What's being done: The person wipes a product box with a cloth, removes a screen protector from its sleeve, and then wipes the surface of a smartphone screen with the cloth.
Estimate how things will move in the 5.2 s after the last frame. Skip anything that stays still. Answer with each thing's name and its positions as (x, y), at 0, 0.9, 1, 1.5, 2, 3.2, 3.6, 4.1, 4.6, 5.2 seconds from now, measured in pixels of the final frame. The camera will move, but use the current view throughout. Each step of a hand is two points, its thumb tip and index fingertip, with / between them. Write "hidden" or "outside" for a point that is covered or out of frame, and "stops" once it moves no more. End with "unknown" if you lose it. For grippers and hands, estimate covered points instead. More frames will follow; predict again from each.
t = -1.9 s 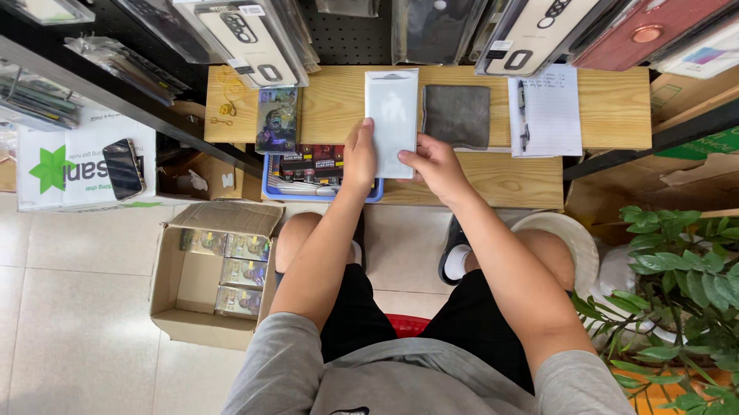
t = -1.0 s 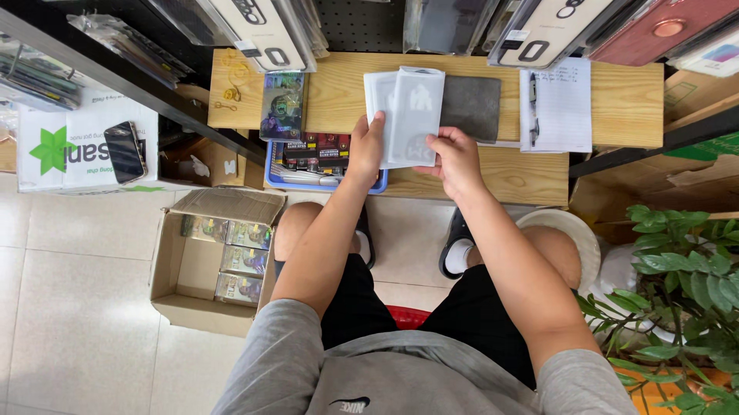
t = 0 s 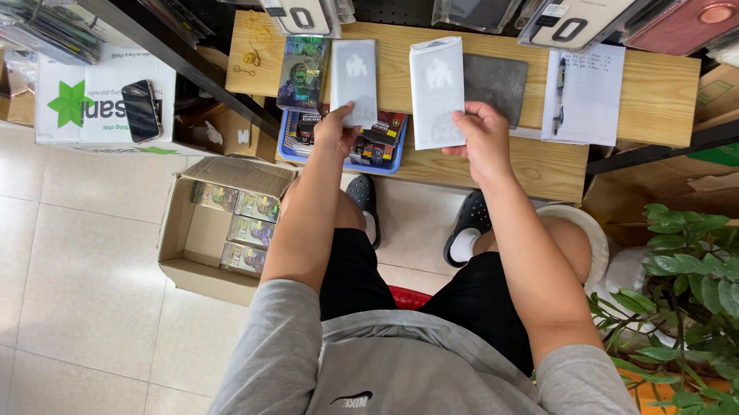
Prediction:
stack of white-sleeved screen protectors: (353, 83) (347, 65) (348, 64) (347, 64) (352, 52) (351, 53) (356, 55) (351, 67) stops
white translucent sleeve: (438, 93) (436, 101) (437, 101) (441, 98) (445, 94) (446, 95) (447, 93) (447, 94) (447, 93) (459, 91)
left hand: (350, 102)/(345, 115) (340, 93)/(342, 107) (339, 91)/(342, 107) (338, 90)/(325, 115) (372, 88)/(337, 54) (373, 77)/(330, 51) (371, 90)/(332, 46) (316, 97)/(298, 80) (310, 81)/(294, 66) outside/(403, 406)
right hand: (456, 112)/(459, 108) (457, 116)/(458, 111) (457, 116)/(459, 111) (461, 114)/(462, 108) (465, 113)/(467, 106) (465, 112)/(467, 106) (466, 111)/(468, 104) (465, 111)/(469, 105) (466, 110)/(468, 103) (479, 109)/(480, 104)

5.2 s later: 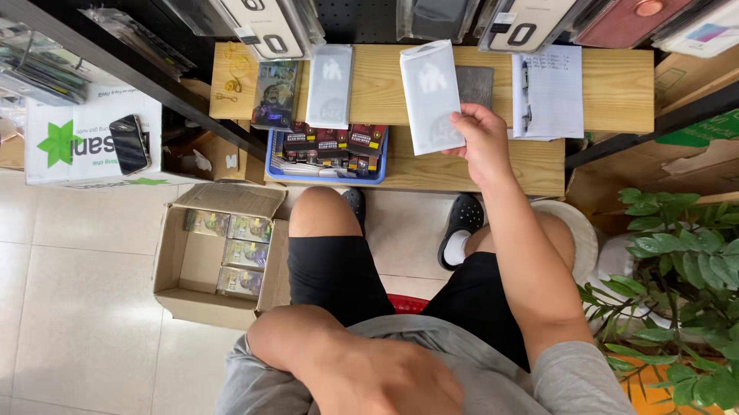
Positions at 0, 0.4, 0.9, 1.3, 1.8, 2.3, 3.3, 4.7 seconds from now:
white translucent sleeve: (432, 98) (431, 88) (431, 87) (393, 111) (337, 92) (384, 105) (384, 134) (427, 188)
black screen protector with gorilla logo: hidden hidden hidden hidden hidden hidden (386, 74) (482, 127)
left hand: outside/(396, 394) outside/(417, 405) (350, 253)/(370, 279) (371, 99)/(391, 95) (307, 83)/(330, 79) (361, 95)/(375, 90) (352, 101)/(414, 122) (425, 161)/(457, 178)
right hand: (452, 113)/(453, 108) (452, 108)/(452, 103) (452, 110)/(452, 105) (418, 123)/(414, 130) (441, 120)/(449, 101) (415, 123)/(412, 120) (394, 167)/(392, 166) (523, 95)/(489, 85)

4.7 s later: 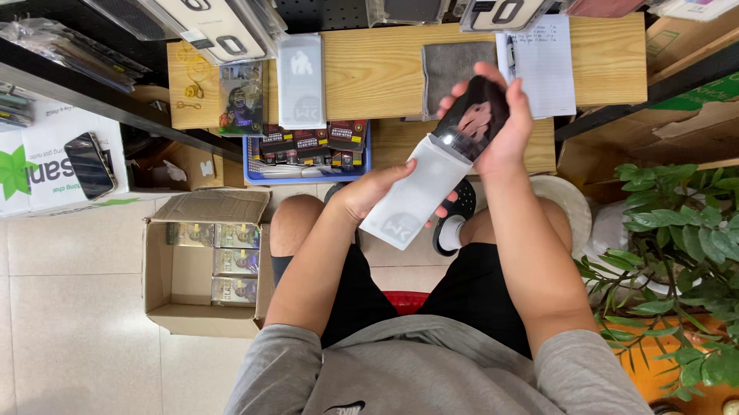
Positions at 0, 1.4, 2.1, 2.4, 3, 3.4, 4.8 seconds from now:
white translucent sleeve: (417, 191) (402, 224) (386, 209) (356, 199) (372, 208) (374, 214) (388, 211)
black screen protector with gorilla logo: (471, 120) (417, 165) (389, 148) (353, 131) (382, 148) (395, 157) (400, 158)
left hand: (413, 163)/(448, 176) (402, 129)/(445, 148) (362, 127)/(400, 127) (316, 112)/(369, 104) (353, 119)/(394, 130) (374, 134)/(416, 140) (384, 134)/(416, 134)
right hand: (514, 82)/(475, 73) (470, 94)/(428, 87) (402, 171)/(388, 117) (367, 218)/(340, 178) (391, 190)/(366, 152) (430, 149)/(418, 95) (404, 169)/(393, 108)

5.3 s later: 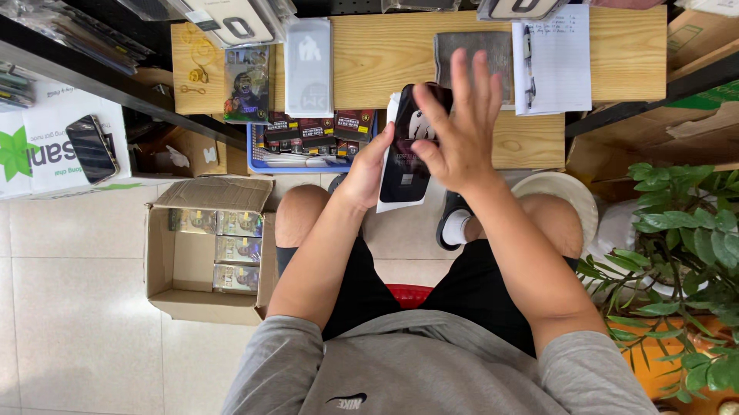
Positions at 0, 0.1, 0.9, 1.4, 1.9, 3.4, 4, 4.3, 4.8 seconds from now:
white translucent sleeve: (386, 173) (384, 168) (357, 186) (358, 176) (358, 166) (397, 117) (408, 119) (384, 143) (357, 145)
black screen protector with gorilla logo: (411, 144) (407, 142) (351, 111) (342, 107) (328, 104) (412, 132) (424, 111) (402, 119) (370, 123)
left hand: (391, 124)/(427, 125) (388, 124)/(421, 120) (318, 98)/(371, 85) (308, 94)/(355, 75) (296, 90)/(343, 71) (395, 127)/(424, 116) (405, 128)/(416, 108) (388, 108)/(402, 98) (358, 96)/(369, 93)
right hand: (418, 150)/(421, 86) (403, 166)/(399, 104) (368, 205)/(351, 158) (352, 219)/(333, 179) (376, 196)/(357, 159) (458, 138)/(442, 77) (428, 150)/(415, 97) (400, 154)/(391, 111) (372, 200)/(357, 164)

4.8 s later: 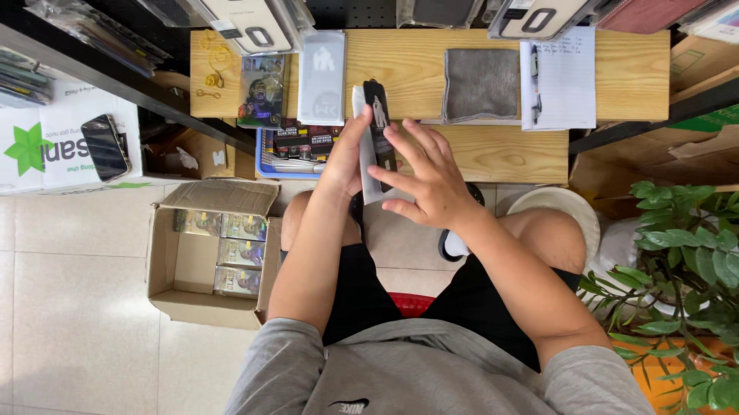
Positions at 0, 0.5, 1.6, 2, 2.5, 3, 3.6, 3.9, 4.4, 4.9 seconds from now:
white translucent sleeve: (367, 156) (378, 136) (382, 141) (383, 139) (405, 165) (411, 183) (405, 176) (407, 142) (425, 138) (433, 126)
black screen protector with gorilla logo: (381, 135) (384, 132) (470, 150) (461, 145) (450, 153) (455, 161) (431, 184) (426, 194) (427, 195) (430, 188)
left hand: (371, 108)/(381, 106) (395, 123)/(374, 100) (362, 114)/(393, 107) (364, 113)/(410, 107) (397, 121)/(421, 129) (420, 130)/(450, 150) (406, 131)/(466, 165) (411, 138)/(458, 157) (417, 148)/(460, 161) (418, 141)/(462, 158)
right hand: (382, 209)/(368, 173) (415, 156)/(418, 112) (527, 150)/(456, 88) (520, 124)/(451, 75) (495, 126)/(458, 86) (507, 116)/(459, 94) (473, 127)/(426, 122) (465, 130)/(424, 123) (455, 137)/(449, 124) (457, 127)/(458, 118)

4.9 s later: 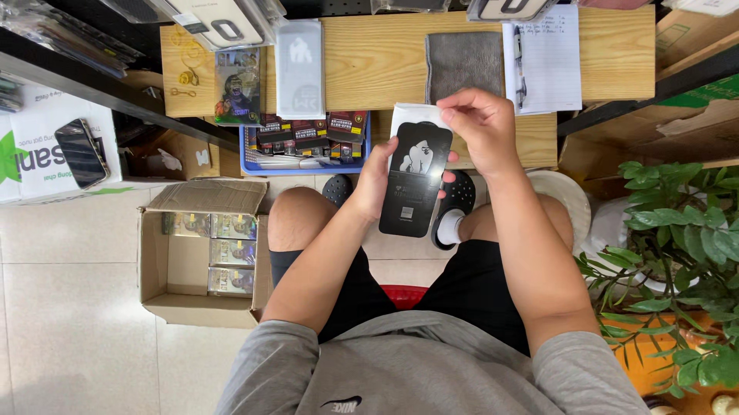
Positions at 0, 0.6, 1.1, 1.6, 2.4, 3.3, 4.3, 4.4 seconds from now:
white translucent sleeve: (415, 115) (411, 111) (409, 100) (342, 69) (337, 69) (327, 58) stops
black screen protector with gorilla logo: (415, 180) (422, 168) (407, 156) (357, 130) (354, 130) (346, 120) stops
gray cleaning cloth: (464, 69) (464, 69) (464, 69) (464, 69) (458, 76) (439, 73) (427, 75) (427, 74)
left hand: (399, 132)/(447, 147) (405, 132)/(453, 150) (385, 125)/(433, 132) (325, 109)/(375, 95) (321, 105)/(374, 96) (313, 101)/(360, 81) stops
right hand: (440, 115)/(440, 105) (438, 120)/(444, 105) (450, 93)/(449, 87) (456, 92)/(472, 79) (476, 95)/(482, 92) (451, 64)/(456, 43) (433, 68)/(427, 58) (420, 73)/(422, 55)

